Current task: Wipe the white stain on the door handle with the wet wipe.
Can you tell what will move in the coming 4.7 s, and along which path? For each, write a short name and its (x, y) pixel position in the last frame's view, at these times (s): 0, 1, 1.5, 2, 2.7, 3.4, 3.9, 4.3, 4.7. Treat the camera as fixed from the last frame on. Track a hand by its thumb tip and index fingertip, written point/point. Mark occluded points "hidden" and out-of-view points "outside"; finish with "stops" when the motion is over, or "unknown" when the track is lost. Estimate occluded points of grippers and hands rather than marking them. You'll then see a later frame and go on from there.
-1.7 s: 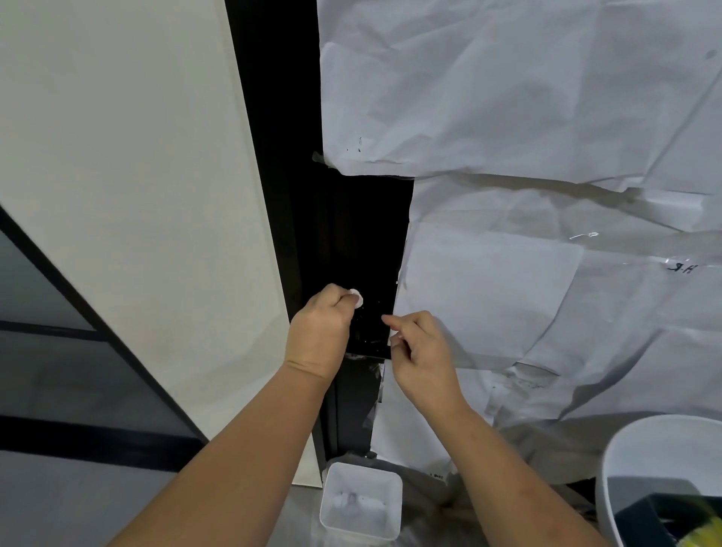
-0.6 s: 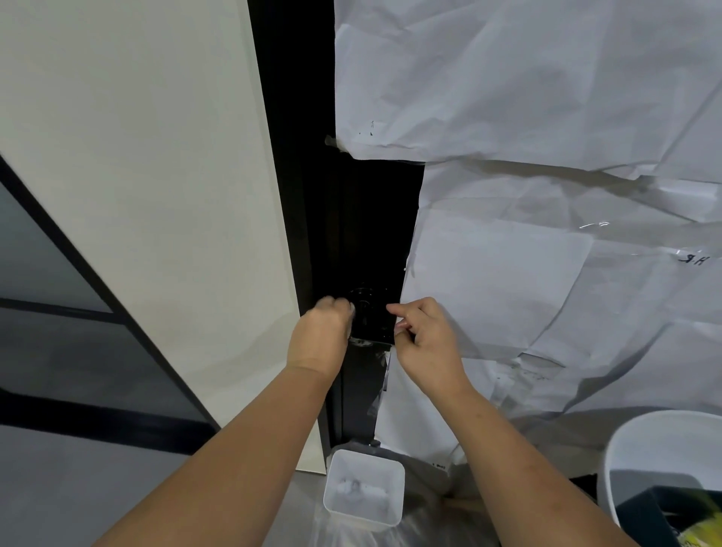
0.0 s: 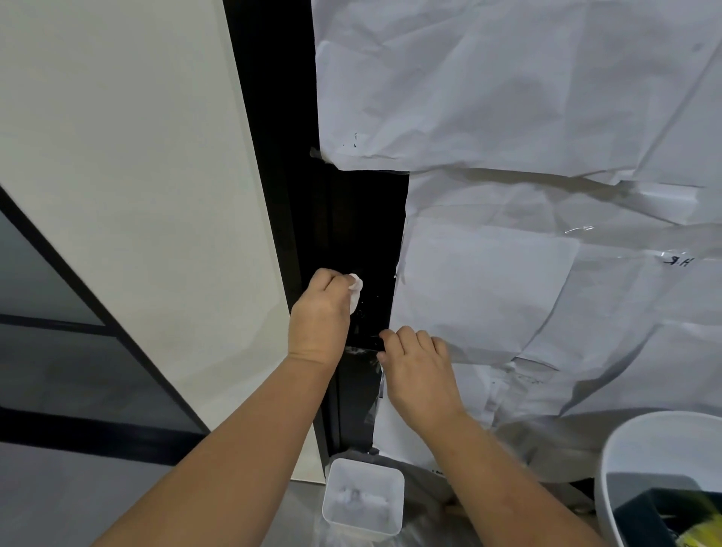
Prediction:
white wet wipe: (354, 290) (382, 296) (345, 307) (347, 301) (341, 319) (368, 329) (378, 318) (374, 326) (340, 328)
left hand: (344, 296)/(348, 283) (370, 299)/(368, 304) (336, 313)/(337, 307) (341, 314)/(342, 300) (335, 325)/(338, 319) (362, 330)/(366, 326) (386, 322)/(371, 321) (373, 332)/(363, 329) (338, 349)/(338, 333)
right hand: (389, 351)/(387, 338) (390, 351)/(390, 343) (391, 351)/(387, 341) (390, 354)/(388, 339) (392, 353)/(387, 338) (392, 355)/(384, 336) (400, 360)/(385, 337) stops

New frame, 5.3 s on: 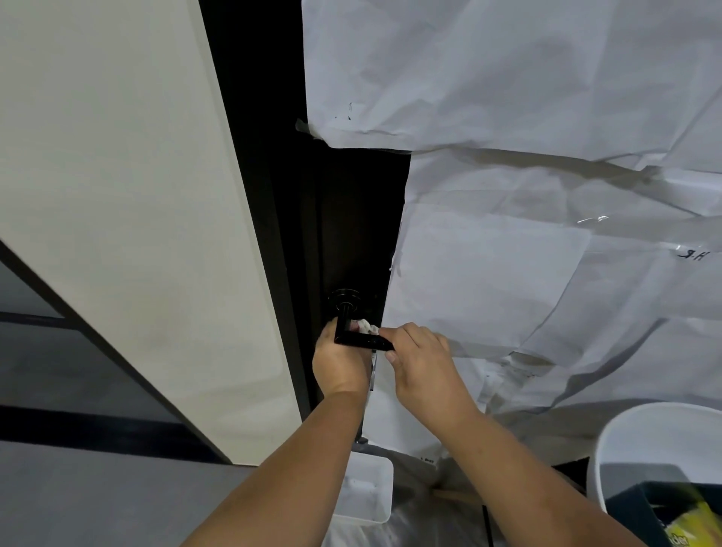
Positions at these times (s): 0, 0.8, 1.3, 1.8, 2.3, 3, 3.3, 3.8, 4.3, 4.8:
white wet wipe: (368, 327) (326, 317) (333, 293) (354, 288) (382, 312) (337, 284) (333, 288) (331, 293) (332, 300) (326, 316)
left hand: (360, 329)/(362, 329) (327, 323)/(323, 320) (325, 305)/(332, 307) (330, 317)/(352, 300) (345, 330)/(362, 326) (335, 296)/(331, 298) (324, 295)/(328, 292) (322, 305)/(324, 309) (327, 304)/(329, 299) (313, 317)/(311, 307)

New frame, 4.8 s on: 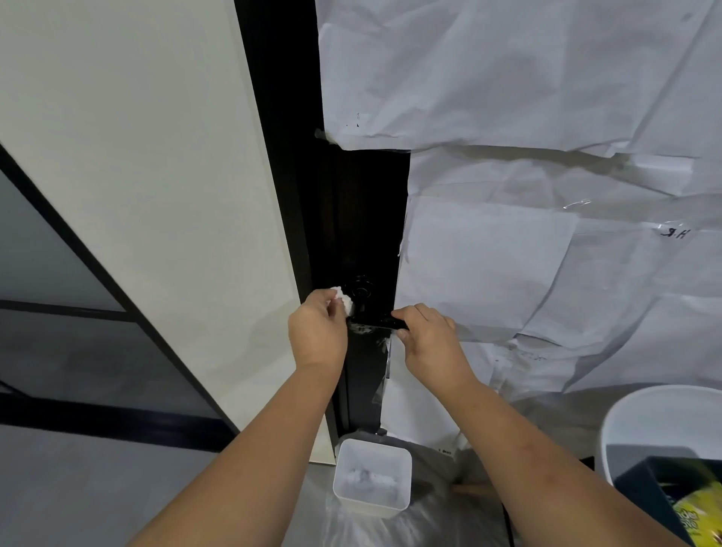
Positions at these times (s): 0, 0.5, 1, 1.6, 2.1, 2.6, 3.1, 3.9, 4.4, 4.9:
white wet wipe: (343, 300) (349, 286) (348, 295) (372, 278) (341, 314) (329, 303) (340, 288) (350, 283) (349, 289) (343, 296)
left hand: (332, 300)/(330, 292) (342, 295)/(343, 281) (341, 297)/(338, 297) (356, 294)/(358, 293) (329, 311)/(340, 306) (333, 302)/(328, 301) (341, 289)/(335, 288) (345, 289)/(346, 288) (348, 296)/(351, 298) (348, 300)/(338, 295)

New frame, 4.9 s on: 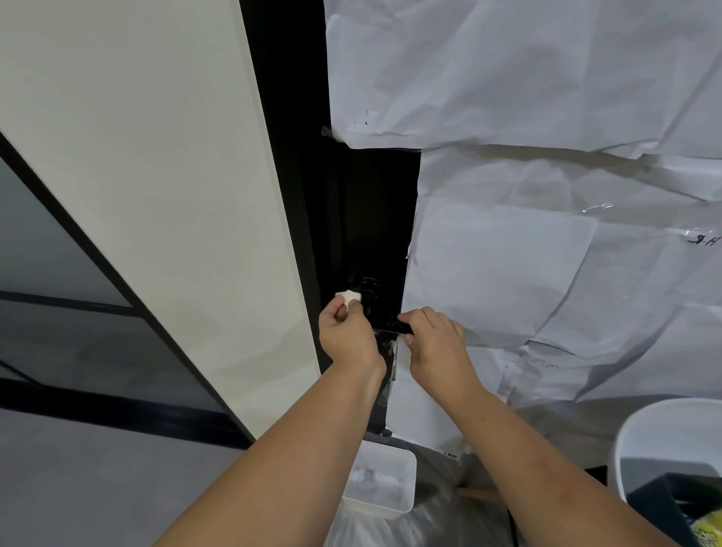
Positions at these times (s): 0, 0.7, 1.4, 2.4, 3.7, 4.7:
white wet wipe: (349, 298) (353, 295) (357, 288) (374, 275) (328, 300) (334, 281)
left hand: (354, 302)/(344, 297) (354, 296)/(353, 294) (350, 292)/(352, 281) (357, 313)/(373, 290) (324, 307)/(325, 297) (337, 304)/(340, 295)

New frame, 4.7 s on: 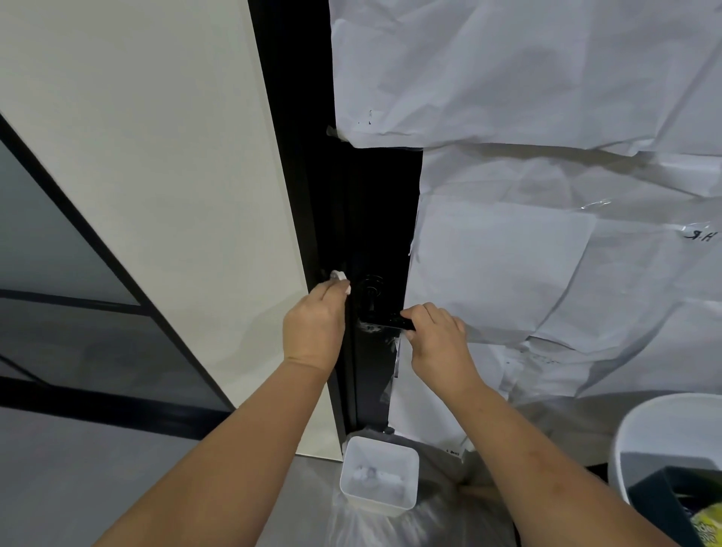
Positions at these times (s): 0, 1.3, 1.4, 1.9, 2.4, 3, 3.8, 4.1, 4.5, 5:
white wet wipe: (338, 277) (356, 299) (359, 293) (378, 303) (388, 308) (381, 304) (350, 292) (355, 284) (369, 278) (367, 277)
left hand: (341, 300)/(344, 291) (361, 300)/(359, 301) (366, 294)/(365, 296) (374, 298)/(378, 304) (394, 327)/(385, 314) (385, 305)/(376, 308) (353, 294)/(349, 290) (351, 283)/(349, 283) (353, 295)/(366, 279) (355, 287)/(363, 275)

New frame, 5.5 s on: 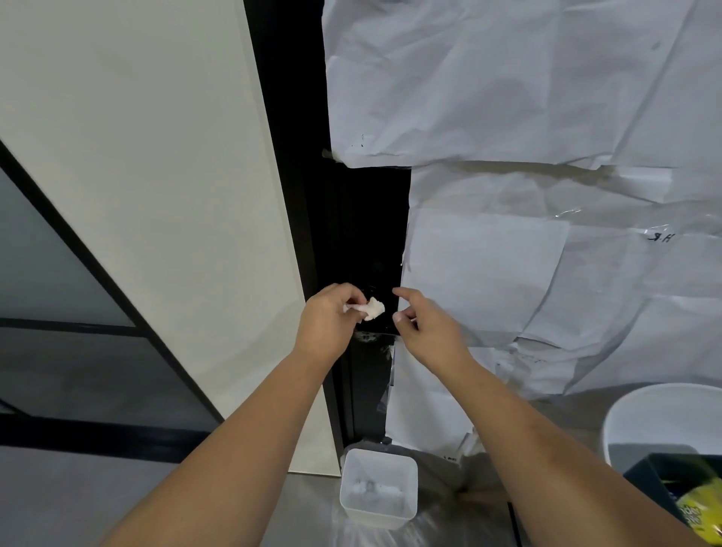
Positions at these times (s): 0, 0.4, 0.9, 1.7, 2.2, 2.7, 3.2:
white wet wipe: (370, 308) (377, 317) (388, 324) (395, 338) (397, 397) (388, 461) (385, 483)
left hand: (360, 312)/(365, 304) (375, 320)/(373, 309) (379, 326)/(383, 317) (377, 352)/(381, 345) (382, 400)/(384, 393) (367, 462)/(375, 456) (368, 481)/(374, 470)
right hand: (397, 314)/(393, 290) (399, 314)/(393, 318) (394, 330)/(397, 325) (425, 348)/(414, 328) (413, 400)/(414, 394) (407, 460)/(401, 453) (402, 482)/(394, 477)

